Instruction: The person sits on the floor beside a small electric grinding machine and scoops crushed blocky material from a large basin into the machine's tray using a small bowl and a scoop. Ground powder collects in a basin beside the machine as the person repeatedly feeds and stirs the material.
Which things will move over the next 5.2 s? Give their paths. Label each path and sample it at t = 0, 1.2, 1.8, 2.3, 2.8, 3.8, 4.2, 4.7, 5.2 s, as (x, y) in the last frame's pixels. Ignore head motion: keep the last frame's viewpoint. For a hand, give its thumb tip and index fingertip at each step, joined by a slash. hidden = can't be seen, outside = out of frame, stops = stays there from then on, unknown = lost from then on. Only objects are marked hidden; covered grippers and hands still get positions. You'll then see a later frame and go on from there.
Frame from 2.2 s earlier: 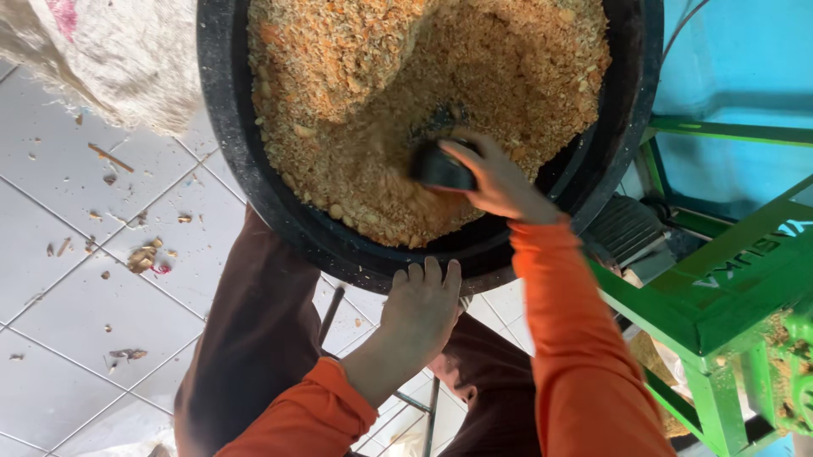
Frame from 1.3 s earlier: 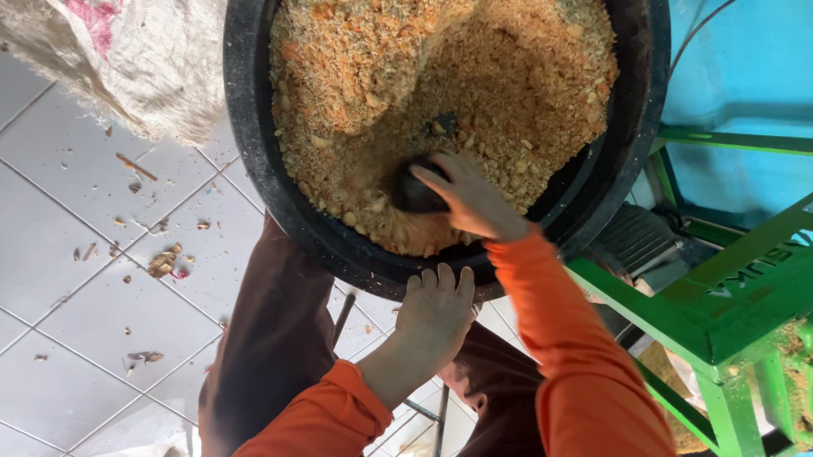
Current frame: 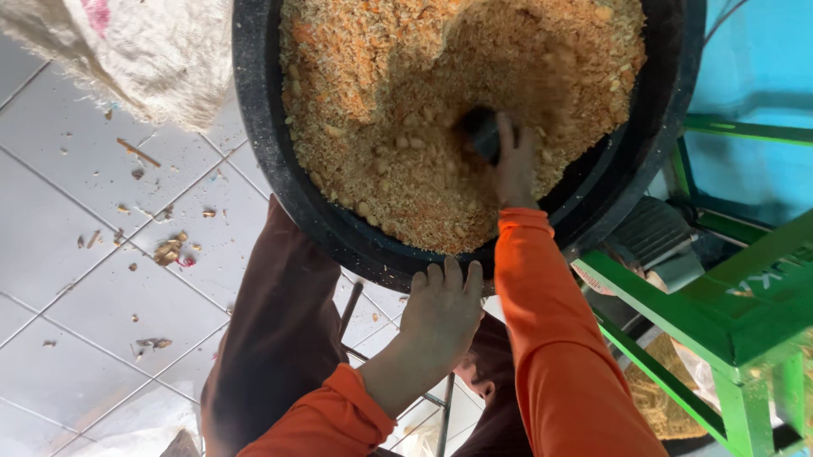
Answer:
small black bowl: (480, 133) (505, 168) (516, 200) (530, 218) (506, 259) outside outside outside outside
left hand: (476, 318)/(468, 264) (487, 304)/(488, 258) (528, 253)/(492, 175) (563, 275)/(536, 165) (618, 321)/(640, 211) unknown
right hand: (479, 169)/(494, 111) (507, 168)/(518, 138) (579, 214)/(532, 178) (596, 237)/(540, 198) (608, 270)/(549, 218) outside outside outside outside

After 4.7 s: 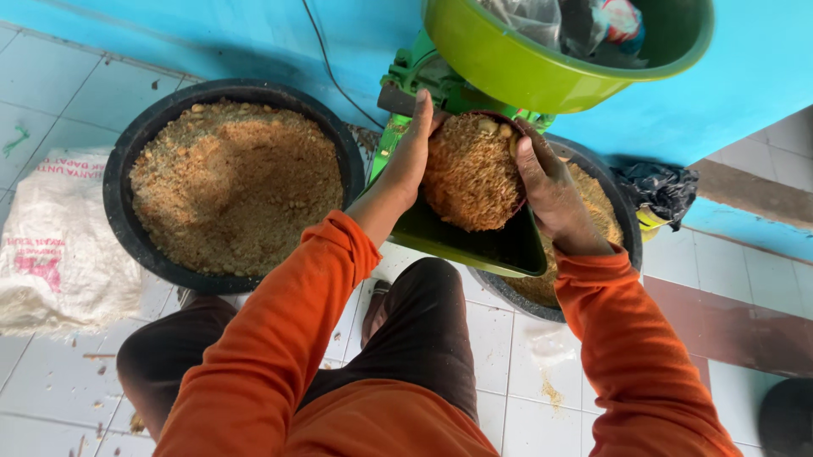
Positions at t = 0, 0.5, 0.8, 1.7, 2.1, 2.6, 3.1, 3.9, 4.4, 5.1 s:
small black bowl: (475, 171) (477, 159) (482, 154) (485, 158) (484, 159) (298, 140) (247, 154) (259, 164) (293, 192) (293, 173)
left hand: (421, 97)/(430, 102) (411, 100)/(432, 110) (405, 105)/(427, 112) (426, 146)/(434, 105) (291, 123)/(296, 109) (139, 181)/(127, 169) (255, 229)/(234, 219) (254, 217)/(240, 212) (258, 212)/(244, 206) (264, 214)/(249, 208)
right hand: (526, 141)/(510, 122) (480, 189)/(508, 129) (463, 203)/(489, 141) (471, 227)/(491, 177) (481, 217)/(479, 192) (298, 227)/(298, 164) (244, 180)/(236, 144) (280, 176)/(244, 173) (301, 204)/(297, 180) (304, 185)/(272, 177)

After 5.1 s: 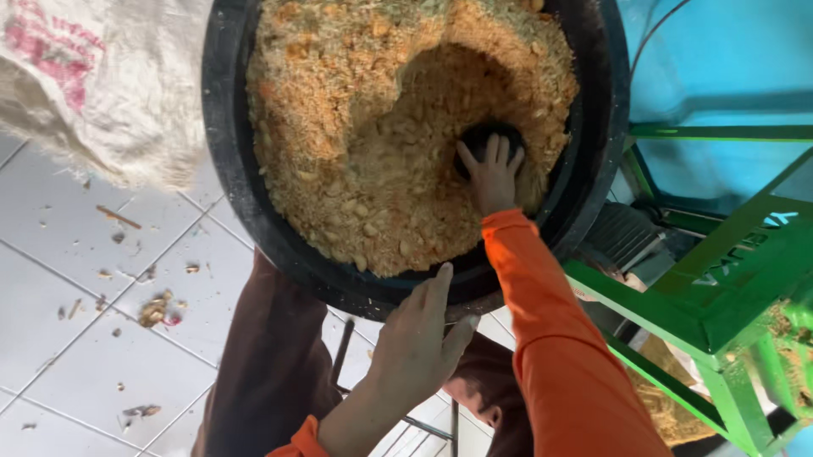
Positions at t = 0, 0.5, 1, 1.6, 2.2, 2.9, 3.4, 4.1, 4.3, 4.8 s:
small black bowl: (489, 149) (466, 197) (505, 97) (461, 191) (447, 112) (494, 137) stops
left hand: (470, 323)/(441, 267) (472, 318)/(441, 260) (464, 319)/(436, 265) (471, 305)/(436, 249) (464, 314)/(431, 257) (420, 254)/(405, 233) (433, 244)/(438, 233) (512, 297)/(518, 261) (515, 397)/(515, 325) outside/(598, 451)
right hand: (487, 169)/(454, 130) (453, 208)/(483, 175) (512, 116)/(478, 73) (460, 198)/(499, 166) (427, 149)/(423, 99) (334, 206)/(314, 185) (423, 240)/(422, 220) (509, 256)/(516, 224) (542, 359)/(547, 282) outside

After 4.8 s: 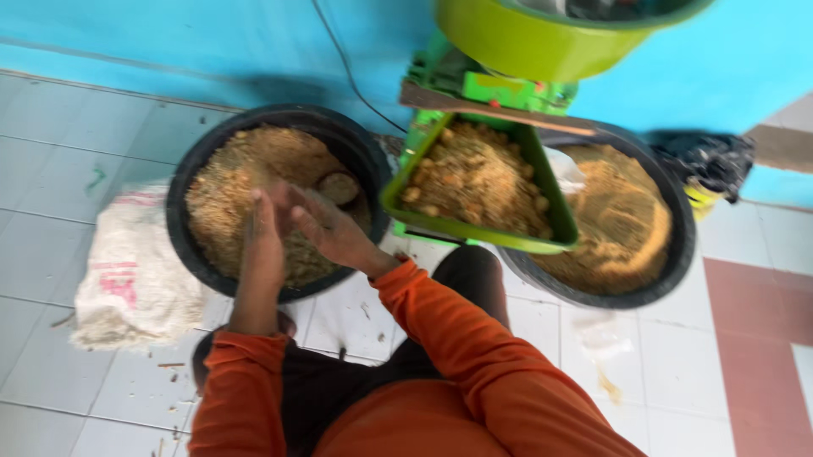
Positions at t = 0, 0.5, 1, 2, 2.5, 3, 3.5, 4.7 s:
wooden spatula: (495, 110) (495, 110) (495, 110) (482, 113) (582, 135) (602, 176) (611, 194) (561, 158)
left hand: (252, 195)/(282, 187) (465, 160)/(459, 136) (455, 186)/(456, 163) (455, 182)/(449, 162) (457, 157)/(456, 150) (451, 146)/(451, 153) (468, 123)/(465, 128) (226, 351)/(210, 364)
right hand: (295, 215)/(297, 184) (471, 186)/(474, 139) (457, 211)/(457, 197) (538, 139)/(532, 118) (649, 145)/(674, 136) (633, 214)/(692, 188) (641, 229)/(696, 216) (588, 179)/(625, 180)

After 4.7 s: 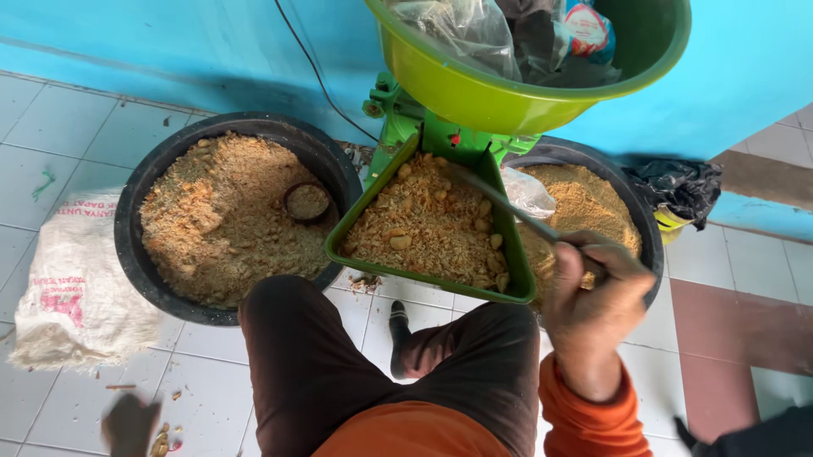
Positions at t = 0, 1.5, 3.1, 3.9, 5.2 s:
wooden spatula: (521, 216) (485, 202) (511, 222) (495, 214) (479, 218)
left hand: (172, 383)/(154, 397) (400, 186)/(403, 174) unknown
right hand: (549, 242)/(587, 246) (511, 235)/(533, 234) (546, 247)/(567, 252) (513, 246)/(538, 244) (496, 250)/(523, 251)

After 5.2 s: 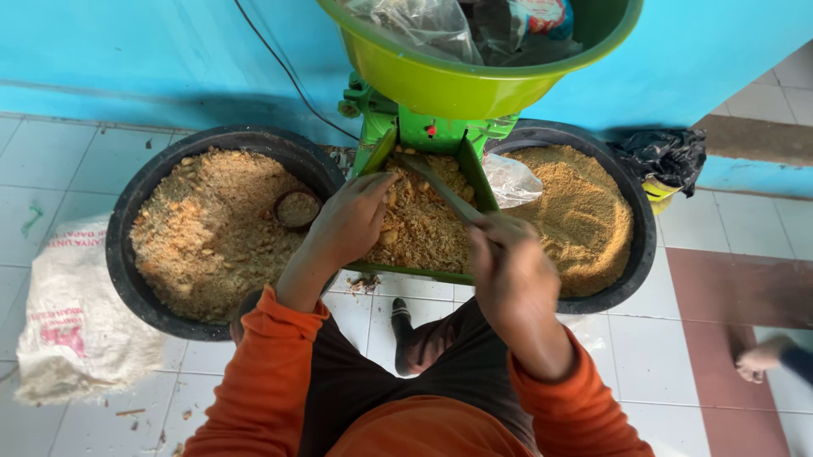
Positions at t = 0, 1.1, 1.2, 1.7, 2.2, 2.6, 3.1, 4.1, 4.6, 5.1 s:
wooden spatula: (451, 199) (447, 199) (447, 199) (445, 197) (499, 220) (469, 198) (490, 208) (473, 211) (485, 214) (461, 204)
left hand: (382, 201)/(392, 171) (386, 216)/(395, 188) (387, 212)/(394, 187) (389, 214)/(394, 188) (403, 222)/(401, 204) (399, 221)/(400, 207) (396, 221)/(401, 212) (378, 194)/(382, 196) (387, 162)/(387, 165) (376, 196)/(378, 197)
right hand: (472, 230)/(497, 228) (458, 234)/(475, 231) (459, 235)/(477, 234) (467, 237)/(483, 233) (529, 240)/(549, 240) (495, 231)/(510, 230) (528, 237)/(540, 234) (493, 248)/(504, 244) (513, 245)/(525, 241) (492, 238)/(503, 235)

